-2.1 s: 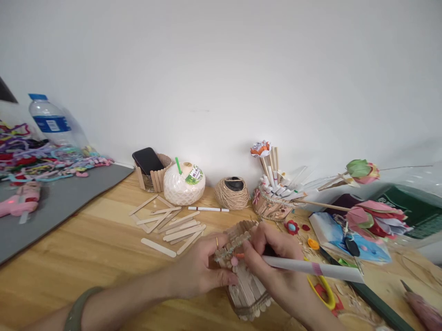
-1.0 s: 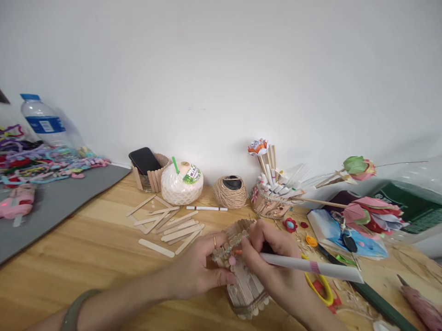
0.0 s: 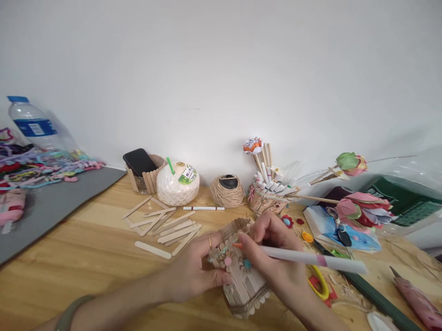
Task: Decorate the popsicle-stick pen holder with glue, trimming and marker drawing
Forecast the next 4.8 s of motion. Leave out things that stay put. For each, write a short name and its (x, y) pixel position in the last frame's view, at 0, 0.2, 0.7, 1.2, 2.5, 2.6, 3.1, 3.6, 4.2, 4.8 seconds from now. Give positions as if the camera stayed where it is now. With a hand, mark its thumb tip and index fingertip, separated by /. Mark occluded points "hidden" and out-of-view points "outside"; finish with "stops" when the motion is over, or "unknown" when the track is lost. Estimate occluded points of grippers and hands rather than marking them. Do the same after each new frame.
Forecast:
white marker with orange tip: (298, 257) (300, 265) (292, 266) (293, 264) (291, 264) (291, 264) (292, 265) (294, 263) (294, 263) (291, 267)
left hand: (238, 280)/(239, 258) (237, 278)/(237, 257) (237, 276)/(234, 258) (234, 274)/(235, 253) (234, 277)/(237, 254) (235, 278)/(240, 251) (234, 277)/(236, 257) (235, 276)/(239, 246) (234, 276)/(237, 253) (234, 275)/(238, 250)
right hand: (239, 233)/(258, 246) (241, 239)/(261, 257) (237, 241)/(259, 261) (240, 240)/(260, 259) (236, 245)/(258, 261) (236, 246)/(257, 262) (239, 247)/(261, 263) (240, 242)/(262, 257) (242, 243)/(262, 258) (236, 247)/(258, 264)

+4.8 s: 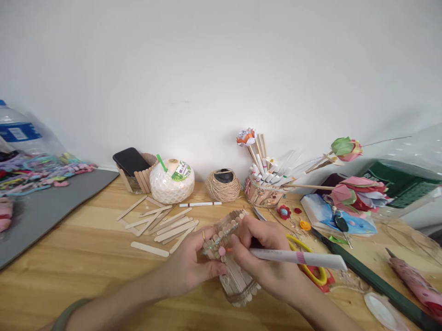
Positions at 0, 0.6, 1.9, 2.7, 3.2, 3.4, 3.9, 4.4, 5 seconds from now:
white marker with orange tip: (287, 257) (293, 238) (281, 249) (282, 250) (282, 252) (283, 251) (288, 252) (283, 257) (284, 255)
left hand: (230, 269)/(234, 244) (228, 267)/(225, 252) (228, 265)/(227, 244) (229, 262)/(229, 244) (229, 264)/(226, 247) (229, 263)/(221, 250) (230, 263)/(227, 247) stops
right hand: (231, 240)/(253, 256) (237, 222)/(257, 231) (233, 235)/(252, 250) (233, 239)/(255, 252) (231, 239)/(255, 255) (234, 239)/(257, 254) (229, 239)/(250, 248) (229, 244)/(252, 258) (230, 243)/(252, 257)

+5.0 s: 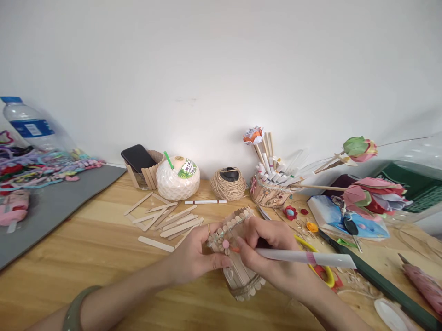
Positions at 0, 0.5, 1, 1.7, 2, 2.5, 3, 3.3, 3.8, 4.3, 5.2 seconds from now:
white marker with orange tip: (293, 256) (293, 256) (290, 256) (290, 257) (290, 257) (291, 253) (296, 274) (292, 268) (291, 268) (291, 265) (299, 238)
left hand: (236, 262)/(231, 247) (237, 261)/(229, 248) (238, 262)/(229, 249) (238, 263)/(232, 245) (238, 262)/(232, 245) (240, 263)/(240, 241) (238, 262)/(235, 242) (237, 262)/(239, 239) (237, 262)/(237, 241) (237, 263)/(240, 240) (236, 261)/(229, 245)
right hand: (237, 241)/(260, 256) (239, 242)/(260, 256) (234, 241)/(257, 255) (235, 245)/(257, 262) (234, 243)/(257, 259) (233, 242)/(260, 256) (237, 247)/(262, 267) (232, 241)/(256, 262) (231, 242)/(255, 261) (233, 242)/(255, 260) (246, 218)/(266, 239)

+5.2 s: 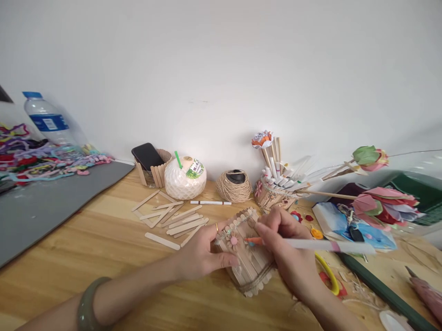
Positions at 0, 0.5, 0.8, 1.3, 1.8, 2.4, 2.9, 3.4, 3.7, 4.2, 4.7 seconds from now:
white marker with orange tip: (309, 244) (321, 249) (310, 272) (302, 283) (290, 277) (293, 275) (296, 275) (292, 276) (293, 277) (281, 277) (279, 276)
left hand: (244, 263)/(237, 247) (250, 266)/(247, 242) (250, 264)/(248, 240) (250, 263)/(249, 240) (249, 261)/(250, 237) (250, 266)/(250, 230) (248, 263)/(250, 228) (249, 264)/(250, 238) (249, 264)/(250, 234) (251, 266)/(250, 238) (250, 264)/(249, 238)
right hand: (256, 221)/(274, 243) (263, 225)/(278, 236) (255, 247)/(267, 264) (249, 248)/(275, 272) (243, 248)/(263, 269) (247, 243)/(265, 264) (246, 244)/(263, 265) (245, 245)/(262, 266) (243, 247)/(261, 266) (241, 251)/(258, 269) (242, 249)/(259, 269)

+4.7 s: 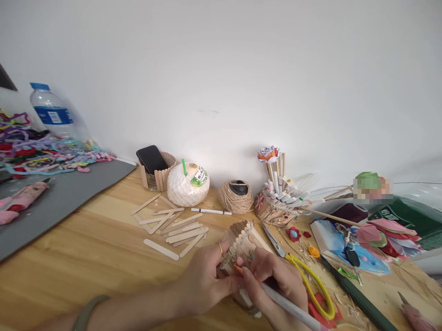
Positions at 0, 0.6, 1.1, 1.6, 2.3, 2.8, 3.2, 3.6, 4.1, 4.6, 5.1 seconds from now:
popsicle-stick pen holder with flower decorations: (245, 263) (247, 264) (247, 261) (245, 261) (245, 261) (245, 261) (245, 261) (246, 261) (249, 276) (248, 284) (247, 282)
white marker with orange tip: (283, 303) (281, 303) (267, 312) (274, 305) (272, 303) (271, 301) (273, 302) (272, 304) (327, 284) (279, 244) (279, 249)
left hand: (252, 285)/(251, 256) (252, 284)/(252, 252) (255, 285)/(247, 271) (251, 285)/(250, 263) (252, 281)/(246, 271) (253, 282)/(246, 268) (252, 284)/(247, 269) (253, 282)/(246, 273) (251, 294)/(244, 276) (247, 295)/(236, 272) (248, 292)/(239, 271)
right hand: (245, 268)/(262, 293) (248, 270)/(265, 292) (248, 279)/(260, 312) (247, 273)/(263, 302) (244, 274)/(261, 300) (242, 270)/(259, 295) (244, 269)/(262, 296) (245, 270)/(261, 300) (255, 252)/(274, 266) (236, 238)/(253, 257) (236, 239)/(252, 259)

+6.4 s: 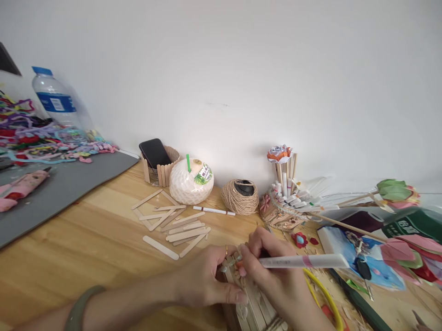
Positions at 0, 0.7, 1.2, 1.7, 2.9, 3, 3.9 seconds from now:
popsicle-stick pen holder with flower decorations: (252, 294) (252, 295) (254, 293) (266, 311) (256, 328) stops
white marker with orange tip: (293, 262) (294, 260) (305, 259) (351, 248) outside outside outside
left hand: (252, 305)/(244, 277) (254, 306)/(246, 279) (255, 305)/(239, 278) outside/(238, 301) outside/(259, 295) outside/(260, 290) outside/(259, 297)
right hand: (242, 245)/(259, 268) (244, 244)/(261, 267) (250, 242)/(270, 266) (298, 219)/(319, 242) (247, 288)/(253, 280) (242, 287)/(249, 282) (250, 280)/(253, 276)

